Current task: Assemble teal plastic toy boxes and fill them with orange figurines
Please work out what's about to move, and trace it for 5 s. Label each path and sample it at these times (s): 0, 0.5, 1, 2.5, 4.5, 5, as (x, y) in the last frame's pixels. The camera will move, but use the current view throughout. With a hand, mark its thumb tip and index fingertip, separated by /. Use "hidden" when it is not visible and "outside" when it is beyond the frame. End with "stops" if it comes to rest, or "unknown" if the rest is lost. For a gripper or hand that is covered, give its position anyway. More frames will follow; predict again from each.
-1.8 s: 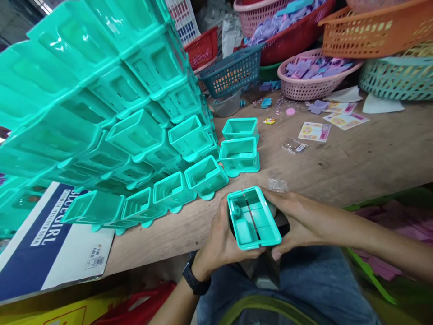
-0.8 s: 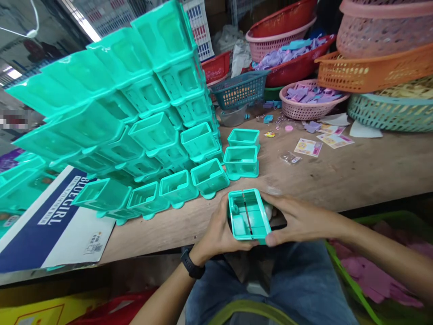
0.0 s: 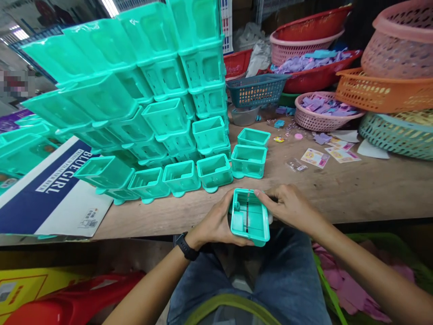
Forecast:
left hand: (257, 249)/(246, 191) (261, 253)/(244, 186) (263, 255)/(240, 199) (247, 247)/(240, 192) (245, 235)/(242, 191) (244, 233)/(241, 191)
right hand: (253, 192)/(276, 210) (255, 191)/(271, 212) (253, 192)/(263, 214) (253, 239)/(253, 196) unknown

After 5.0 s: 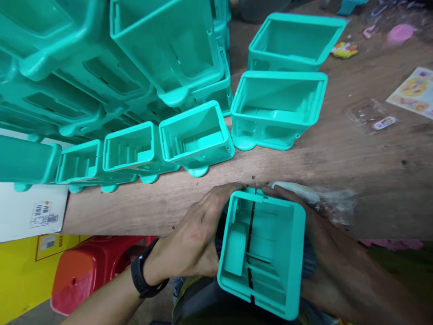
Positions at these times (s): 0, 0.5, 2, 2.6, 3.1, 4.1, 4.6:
teal plastic toy box: (261, 251) (260, 246) (252, 230) (252, 227) stops
left hand: (249, 265)/(248, 190) (255, 268)/(255, 193) (267, 312)/(256, 196) (262, 306)/(250, 189) (263, 304)/(253, 192) (264, 301)/(246, 186) (264, 299)/(248, 191)

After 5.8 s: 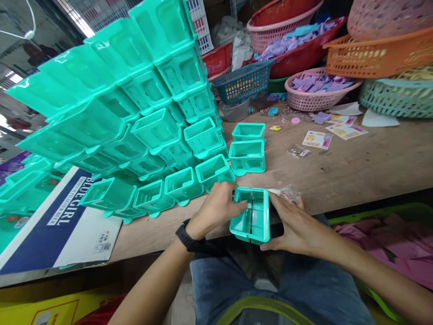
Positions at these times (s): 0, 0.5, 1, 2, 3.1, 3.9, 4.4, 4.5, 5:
teal plastic toy box: (250, 215) (251, 217) (252, 215) (248, 212) (247, 222) (237, 223) (231, 224) stops
left hand: (243, 202)/(240, 204) (243, 198)/(241, 200) (245, 200)/(245, 183) (256, 239)/(219, 197) (244, 243)/(227, 206) (244, 243)/(229, 205) (242, 244)/(230, 205) (244, 247)/(228, 203) (246, 236)/(216, 193)
right hand: (259, 247)/(258, 191) (257, 249)/(256, 191) (253, 243)/(256, 192) (257, 233)/(253, 194) (250, 232)/(247, 203) (226, 240)/(229, 201) (216, 242)/(227, 215) (217, 245)/(224, 210) (225, 222)/(220, 193)

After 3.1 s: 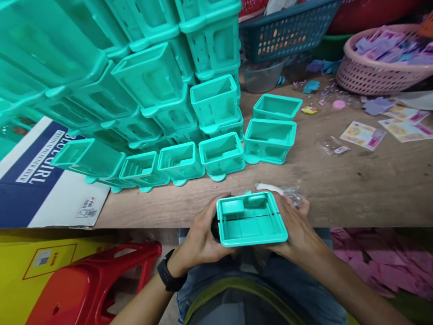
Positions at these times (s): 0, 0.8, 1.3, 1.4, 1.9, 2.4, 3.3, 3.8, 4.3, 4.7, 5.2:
teal plastic toy box: (251, 219) (241, 223) (234, 221) (234, 222) (237, 227) (229, 211) (250, 231) (249, 222) (261, 226) (271, 228) (270, 217)
left hand: (244, 244)/(231, 197) (246, 246)/(234, 197) (244, 247)/(235, 198) (245, 251)/(233, 195) (251, 242)/(225, 187) (248, 229)/(234, 195) (274, 251)/(222, 185) (279, 249)/(221, 188) (270, 239)/(265, 201) (284, 244)/(281, 206) (285, 255)/(256, 191)
right hand: (251, 229)/(254, 198) (226, 243)/(237, 195) (212, 241)/(231, 210) (214, 245)/(228, 204) (233, 231)/(230, 186) (212, 209)/(219, 185) (252, 228)/(242, 190) (322, 174)/(277, 159) (240, 233)/(246, 182) (288, 221)/(258, 195) (315, 200)/(277, 175)

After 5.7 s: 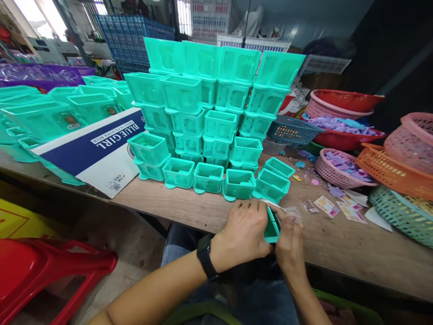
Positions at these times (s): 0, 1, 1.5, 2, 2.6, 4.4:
teal plastic toy box: (269, 226) (264, 227) (259, 226) (260, 225) (265, 236) (261, 223)
left hand: (266, 240)/(264, 215) (270, 237)/(263, 217) (263, 234)/(266, 215) (260, 249)/(257, 207) (254, 250)/(253, 216) (252, 233)/(260, 217)
right hand: (289, 215)/(261, 208) (274, 210)/(257, 209) (270, 209)/(256, 204) (282, 211)/(263, 208) (292, 235)/(278, 225) (281, 214)/(270, 205)

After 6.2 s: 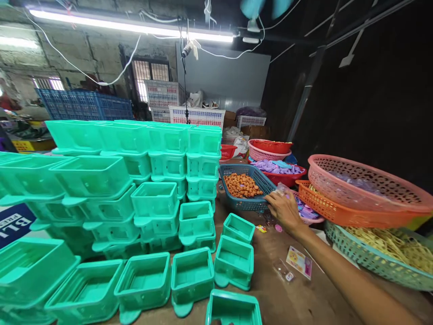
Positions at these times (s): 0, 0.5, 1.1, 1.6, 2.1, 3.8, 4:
teal plastic toy box: (233, 311) outside outside outside outside (327, 315) outside
teal plastic toy box: (234, 262) (234, 262) (234, 262) (234, 262) (234, 262) (270, 302) (266, 297)
blue basket of orange figurines: (245, 187) (261, 208) (257, 208) (257, 203) (260, 209) stops
right hand: (267, 204)/(264, 203) (288, 235)/(281, 232) (276, 239)/(272, 233) (258, 220)/(259, 211) (258, 222)/(258, 214) (330, 284)/(315, 272) (284, 320)/(272, 297)

